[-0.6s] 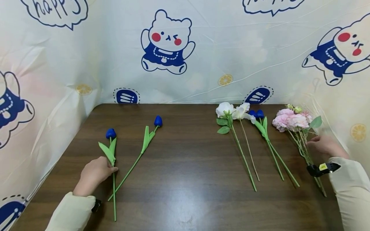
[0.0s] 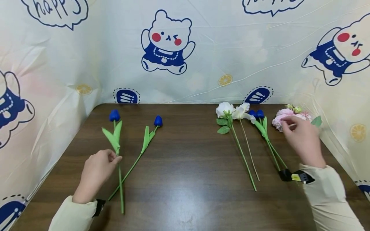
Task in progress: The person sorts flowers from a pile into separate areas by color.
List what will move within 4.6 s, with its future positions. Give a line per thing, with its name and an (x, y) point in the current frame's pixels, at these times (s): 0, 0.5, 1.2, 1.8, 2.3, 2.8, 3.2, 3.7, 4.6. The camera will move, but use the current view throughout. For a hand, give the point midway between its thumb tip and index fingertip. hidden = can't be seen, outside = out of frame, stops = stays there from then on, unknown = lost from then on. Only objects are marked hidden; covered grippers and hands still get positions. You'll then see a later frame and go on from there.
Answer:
blue tulip with spread leaves: (118, 152) (172, 149) (198, 151) (261, 128) (268, 137) stops
blue tulip with narrow leaves: (142, 153) (142, 153) (142, 153) (142, 153) (142, 153) (142, 152) (142, 151) (140, 147) (180, 133)
left hand: (115, 161) (168, 162) (189, 166) (137, 156) (125, 166) (128, 170) (127, 169) (127, 165) (172, 155)
right hand: (275, 122) (203, 141) (193, 152) (254, 129) (262, 135) (262, 136) (264, 135) (262, 125) (183, 139)

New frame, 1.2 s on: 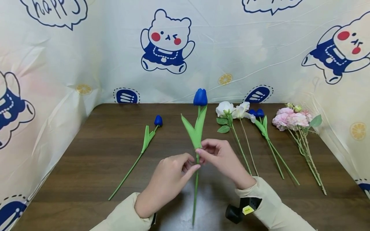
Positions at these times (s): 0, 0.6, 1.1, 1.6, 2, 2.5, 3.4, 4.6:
blue tulip with spread leaves: (198, 150) (261, 127) (268, 136) (267, 136) (268, 136) (268, 136) (268, 136) hidden
blue tulip with narrow leaves: (142, 153) (142, 153) (142, 153) (142, 152) (142, 151) (141, 147) (181, 133) (267, 126)
left hand: (189, 166) (137, 156) (126, 165) (128, 170) (127, 169) (127, 165) (172, 155) (178, 161)
right hand: (193, 151) (255, 128) (262, 134) (262, 135) (264, 134) (262, 124) (184, 139) (257, 129)

